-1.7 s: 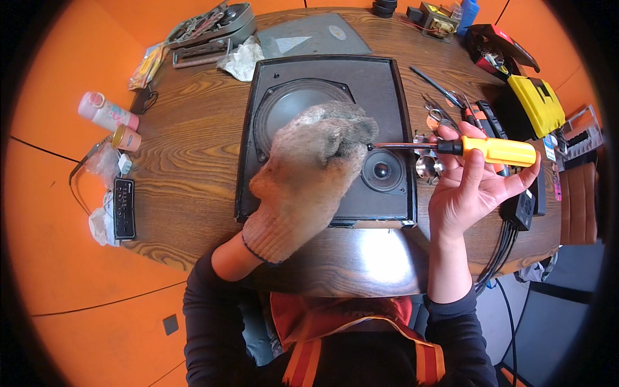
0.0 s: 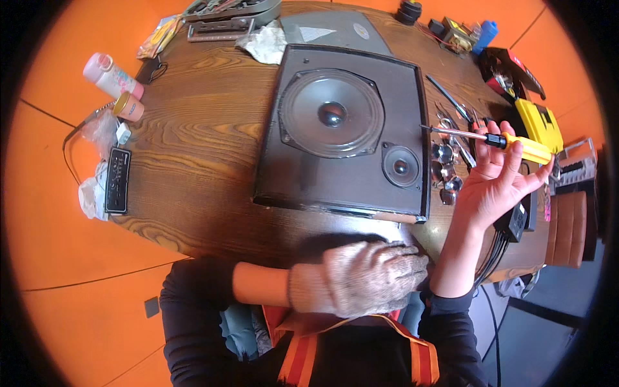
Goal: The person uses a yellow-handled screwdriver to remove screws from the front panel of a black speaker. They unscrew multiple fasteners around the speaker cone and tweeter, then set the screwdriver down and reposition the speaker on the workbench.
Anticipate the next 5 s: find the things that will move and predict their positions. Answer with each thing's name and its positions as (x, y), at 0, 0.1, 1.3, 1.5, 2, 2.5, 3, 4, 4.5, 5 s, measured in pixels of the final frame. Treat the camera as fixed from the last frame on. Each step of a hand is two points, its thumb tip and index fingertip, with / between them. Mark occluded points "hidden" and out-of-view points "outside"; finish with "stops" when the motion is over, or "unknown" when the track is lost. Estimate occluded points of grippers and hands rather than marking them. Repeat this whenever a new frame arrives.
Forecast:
yellow-handled screwdriver: (505, 141) (506, 126) (343, 8) (340, 9) (338, 8) (350, 7) (347, 12) (347, 16) (335, 16) (327, 17)
small black screw: (424, 127) (420, 120) (299, 74) (299, 74) (296, 74) (299, 70) (298, 71) (299, 72) (291, 70) (290, 71)
left hand: (382, 267)/(414, 256) (380, 256)/(410, 253) (438, 241)/(457, 243) (436, 240)/(457, 242) (434, 234)/(461, 237) (443, 255)/(481, 242) (385, 227)/(368, 167) (372, 229)/(367, 173) (365, 208)/(367, 173) (367, 214)/(367, 173)
right hand: (516, 143)/(543, 143) (519, 127)/(549, 126) (326, 10)/outside (321, 12)/outside (319, 12)/outside (332, 10)/outside (330, 18)/outside (339, 17)/outside (319, 11)/outside (310, 20)/outside

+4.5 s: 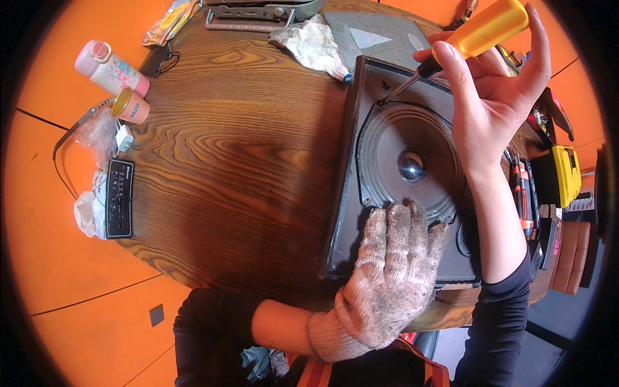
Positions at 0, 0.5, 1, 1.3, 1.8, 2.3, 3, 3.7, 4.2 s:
yellow-handled screwdriver: (455, 50) (443, 47) (440, 44) (440, 45) (438, 44) (432, 47) (440, 52) (438, 46) (429, 44)

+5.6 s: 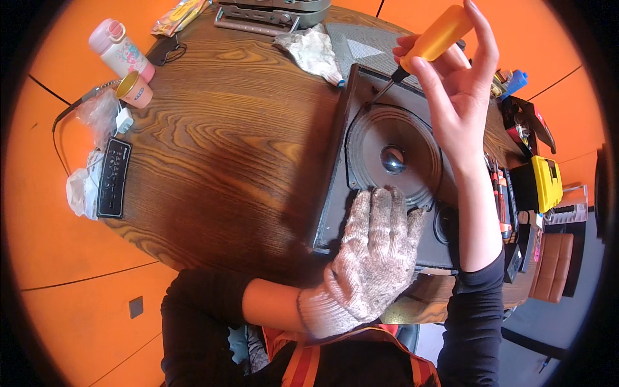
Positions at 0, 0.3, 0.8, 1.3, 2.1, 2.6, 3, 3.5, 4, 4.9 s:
right hand: (408, 60)/(470, 8) (410, 65)/(479, 17) (422, 58)/(480, 17) (408, 57)/(474, 6) (407, 67)/(477, 4) (415, 64)/(465, 9) (418, 58)/(473, 10) (406, 68)/(462, 16) (418, 61)/(460, 11) (415, 63)/(460, 9)

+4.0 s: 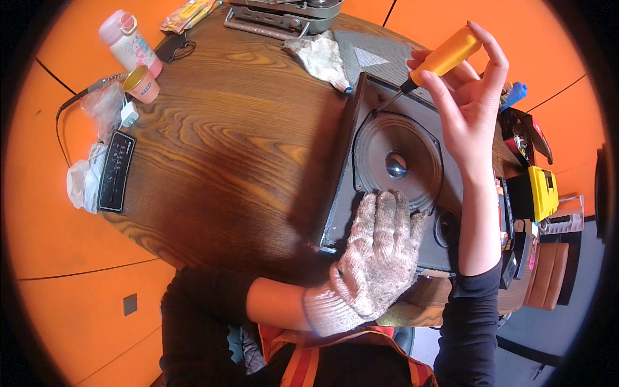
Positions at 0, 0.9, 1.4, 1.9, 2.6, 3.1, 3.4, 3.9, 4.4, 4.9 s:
yellow-handled screwdriver: (426, 70) (424, 70) (406, 72) (424, 75) (423, 73) (423, 71) (421, 70) (422, 69) (427, 71) (526, 169)
left hand: (405, 259)/(413, 214) (403, 262)/(410, 217) (403, 262)/(410, 218) (408, 253)/(415, 215) (408, 251)/(413, 216) (408, 262)/(414, 215) (407, 265)/(413, 215) (407, 264)/(413, 213) (406, 262)/(411, 212) (415, 330)/(442, 297)
right hand: (425, 72)/(467, 26) (423, 74)/(468, 25) (386, 90)/(427, 22) (411, 82)/(466, 38) (415, 77)/(464, 31) (411, 77)/(462, 30) (410, 79)/(461, 28) (414, 73)/(461, 27) (419, 70)/(467, 35) (537, 175)/(547, 172)

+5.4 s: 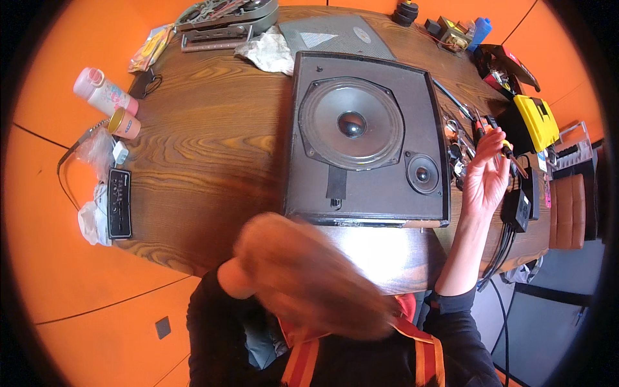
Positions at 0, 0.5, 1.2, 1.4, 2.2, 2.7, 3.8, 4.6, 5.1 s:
yellow-handled screwdriver: (507, 149) (480, 148) (480, 152) (482, 162) (479, 176) (472, 170) (466, 160) (474, 155) (392, 218)
black speaker: (368, 138) (365, 140) (363, 141) (365, 149) (370, 161) (370, 161) (370, 161) (370, 161) (317, 208)
loose white work glove with blue cuff: (268, 52) (268, 52) (268, 52) (268, 52) (268, 52) (268, 52) (226, 88) (239, 83) (250, 81)
left hand: (330, 288)/(351, 279) (296, 123)/(284, 96) (281, 124)/(283, 103) (280, 142)/(281, 115) (293, 111)/(293, 93) (290, 99)/(285, 77) (295, 89)/(281, 58) (230, 85)/(267, 74) (228, 193)/(222, 152)
right hand: (509, 157)/(494, 127) (486, 157)/(468, 127) (484, 157)/(465, 126) (486, 172)/(464, 136) (476, 179)/(457, 154) (477, 177)/(459, 149) (472, 170)/(454, 143) (483, 160)/(473, 141) (411, 201)/(392, 165)

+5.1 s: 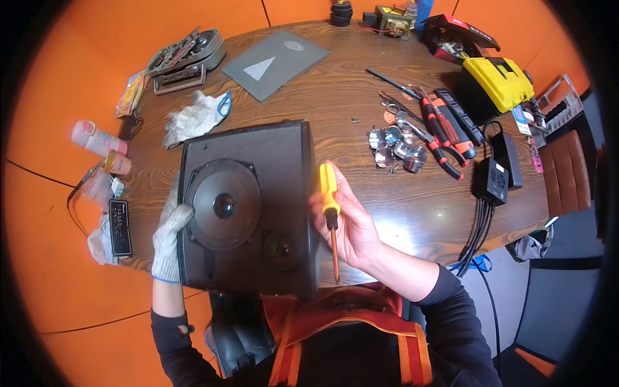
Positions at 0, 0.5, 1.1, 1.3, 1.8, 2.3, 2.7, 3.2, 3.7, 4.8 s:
yellow-handled screwdriver: (331, 211) (458, 171) (486, 176) (484, 172) (475, 166) (469, 166) (474, 158) (383, 205) (348, 214) (346, 138)
black speaker: (248, 209) (259, 204) (300, 161) (296, 161) (289, 162) stops
small black screw: hidden hidden hidden hidden hidden hidden hidden (249, 234) (255, 233) (260, 178)
left hand: (188, 206)/(187, 176) (193, 197)/(191, 168) (231, 153)/(229, 124) (232, 155)/(229, 141) (218, 129)/(202, 104) (246, 108)/(249, 92) (204, 150)/(194, 119) (214, 238)/(210, 224) (250, 227)/(235, 207) (260, 243)/(226, 218)
right hand: (342, 191)/(328, 162) (463, 169)/(442, 146) (488, 179)/(476, 157) (487, 179)/(478, 156) (477, 172)/(463, 148) (476, 164)/(459, 147) (483, 165)/(471, 141) (403, 209)/(509, 190) (341, 227)/(484, 182) (363, 131)/(482, 88)

